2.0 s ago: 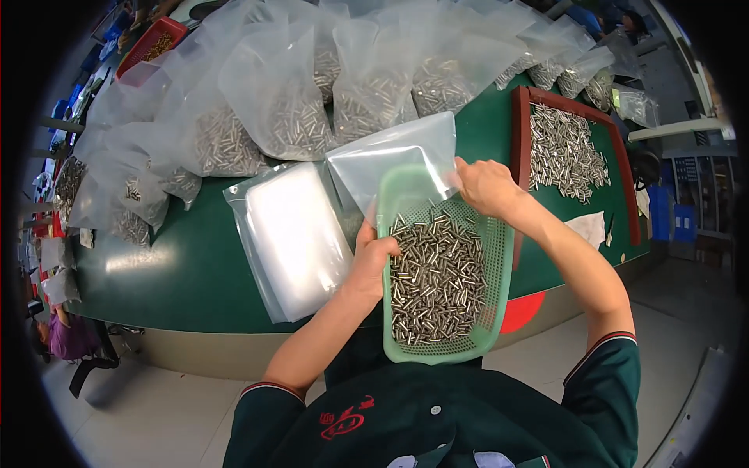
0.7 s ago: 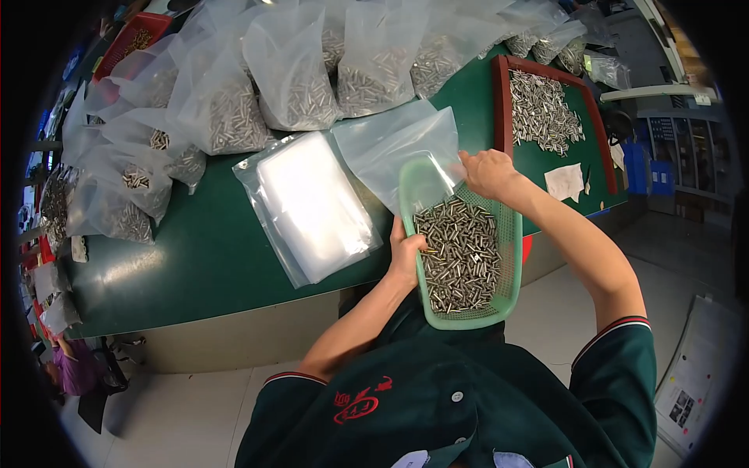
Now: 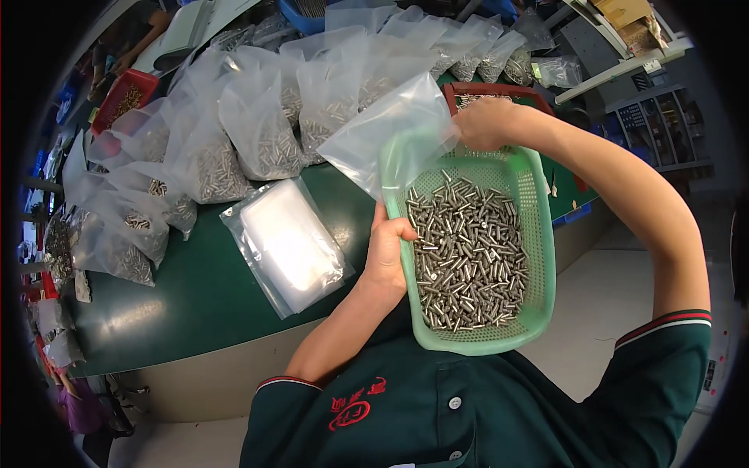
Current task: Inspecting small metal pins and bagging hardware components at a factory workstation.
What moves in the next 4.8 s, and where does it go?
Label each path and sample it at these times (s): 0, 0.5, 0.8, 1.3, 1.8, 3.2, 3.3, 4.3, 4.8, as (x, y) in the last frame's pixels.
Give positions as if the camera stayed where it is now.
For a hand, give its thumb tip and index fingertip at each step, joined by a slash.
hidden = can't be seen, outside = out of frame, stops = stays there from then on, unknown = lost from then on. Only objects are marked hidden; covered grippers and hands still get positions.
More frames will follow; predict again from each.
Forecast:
green plastic mesh basket: (468, 240) (444, 282) (436, 277) (422, 266) (415, 261) (459, 244) (459, 243) (469, 233) (517, 244)
clear plastic bag: (389, 135) (364, 192) (354, 192) (339, 194) (342, 191) (362, 184) (362, 183) (381, 161) (404, 167)
batch of small metal pins: (467, 254) (431, 283) (416, 272) (396, 256) (392, 247) (419, 219) (419, 217) (435, 192) (456, 199)
left hand: (412, 236)/(404, 183) (375, 236)/(373, 227) (351, 230)/(366, 233) (333, 228)/(355, 231) (338, 219)/(361, 225) (366, 213)/(389, 204) (366, 211)/(389, 202) (382, 191)/(405, 191) (413, 195)/(437, 196)
right hand: (449, 138)/(461, 137) (415, 197)/(432, 190) (396, 195)/(413, 189) (388, 189)/(390, 183) (388, 184)/(395, 178) (402, 176)/(412, 166) (402, 175)/(413, 166) (418, 157)/(429, 151) (445, 160)/(461, 154)

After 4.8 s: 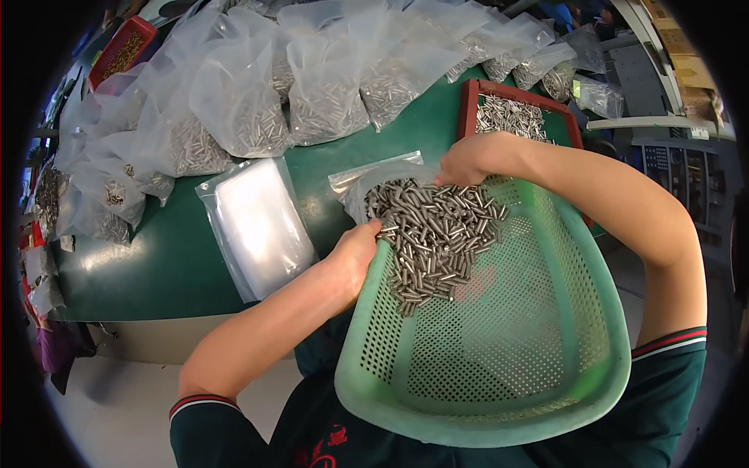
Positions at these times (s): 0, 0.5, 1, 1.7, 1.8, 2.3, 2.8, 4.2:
green plastic mesh basket: (480, 307) (479, 297) (472, 286) (486, 281) (485, 278) (499, 275) (555, 251) (494, 129)
clear plastic bag: (380, 185) (385, 182) (365, 191) (336, 193) (332, 187) (323, 180) (398, 178) (472, 200)
batch of small metal pins: (431, 236) (438, 220) (411, 223) (351, 207) (346, 201) (331, 188) (401, 182) (472, 199)
left hand: (381, 224)/(408, 230) (377, 209)/(408, 220) (359, 219)/(383, 232) (340, 231)/(355, 240) (337, 227)/(352, 238) (335, 218)/(352, 225) (368, 210)/(383, 227) (431, 211)/(437, 249)
right hand: (432, 187)/(456, 178) (435, 184)/(456, 174) (421, 193)/(458, 186) (395, 196)/(430, 193) (391, 187)/(426, 186) (401, 190)/(426, 187) (564, 181)/(546, 169) (586, 186)/(591, 188)

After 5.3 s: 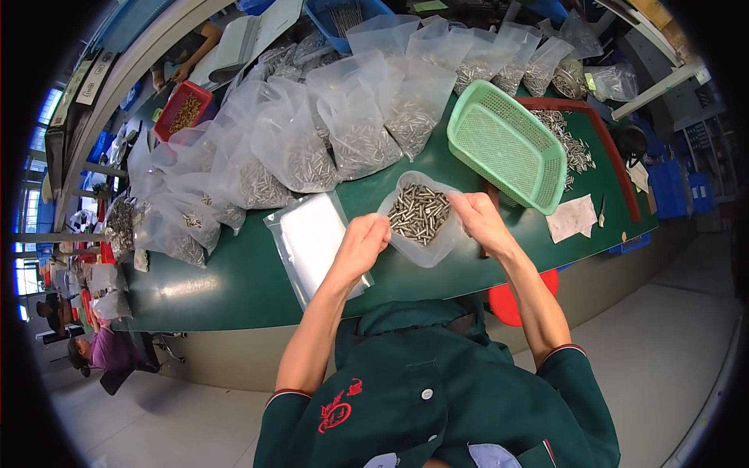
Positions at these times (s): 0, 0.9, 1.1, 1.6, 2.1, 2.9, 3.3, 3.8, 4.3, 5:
green plastic mesh basket: (507, 146) (507, 146) (507, 146) (507, 146) (507, 146) (507, 146) (507, 146) (507, 146) (507, 146) (521, 158)
clear plastic bag: (420, 218) (419, 275) (401, 287) (239, 320) (185, 290) (194, 272) (197, 260) stops
batch of small metal pins: (419, 214) (419, 261) (407, 272) (260, 307) (196, 280) (206, 268) (212, 263) stops
left hand: (384, 223)/(383, 245) (360, 329)/(359, 346) (317, 347)/(317, 366) (147, 351)/(154, 366) (130, 314)/(137, 322) (160, 307)/(180, 298) (176, 306)/(192, 300) (269, 260)/(276, 261) (453, 240)/(454, 244) (429, 281)/(432, 282)
right hand: (447, 201)/(456, 228) (437, 312)/(448, 336) (379, 340)/(394, 362) (176, 353)/(185, 369) (146, 305)/(155, 314) (147, 289)/(160, 297) (169, 302)/(181, 312) (374, 287)/(370, 303) (592, 216)/(585, 221) (580, 246)/(572, 250)

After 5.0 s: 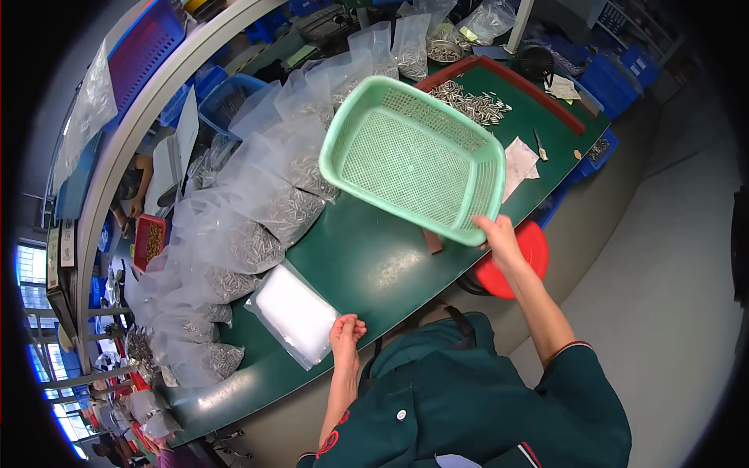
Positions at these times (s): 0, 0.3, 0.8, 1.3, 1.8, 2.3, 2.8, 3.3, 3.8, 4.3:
green plastic mesh basket: (413, 160) (345, 255) (304, 319) (258, 335) (304, 307) (372, 252) stops
left hand: (347, 318)/(353, 318) (354, 362)/(305, 335) (285, 388)/(273, 368) (272, 397)/(270, 380) (349, 356)/(337, 332) (391, 274)/(385, 264) (365, 269)/(366, 266) (361, 328)/(356, 327) (384, 297)/(374, 300) (408, 268)/(393, 276)
right hand: (470, 220)/(465, 228) (382, 344)/(378, 350) (348, 387)/(346, 389) (474, 270)/(471, 274) (540, 179)/(538, 181) (556, 158)/(556, 159) (570, 149)/(572, 143) (560, 154)/(564, 149) (561, 148)/(563, 144) (563, 141)/(565, 135)

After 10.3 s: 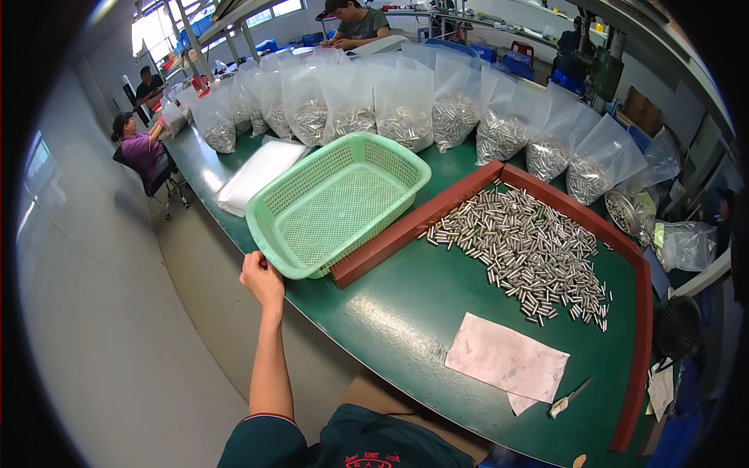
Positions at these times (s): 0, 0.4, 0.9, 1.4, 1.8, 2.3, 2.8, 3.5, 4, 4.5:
small knife with taped handle: (569, 398) (569, 398) (569, 398) (569, 398) (569, 398) (569, 398) (569, 398) (602, 387) (570, 364) (575, 333)
left hand: (267, 255)/(263, 263) (269, 256)/(265, 262) (265, 255)/(263, 261) (263, 254)/(261, 263) (265, 254)/(262, 263) (271, 254)/(268, 259) (293, 258)/(287, 253) (516, 343)/(527, 340) (534, 391)/(563, 349) (571, 304)/(572, 300)

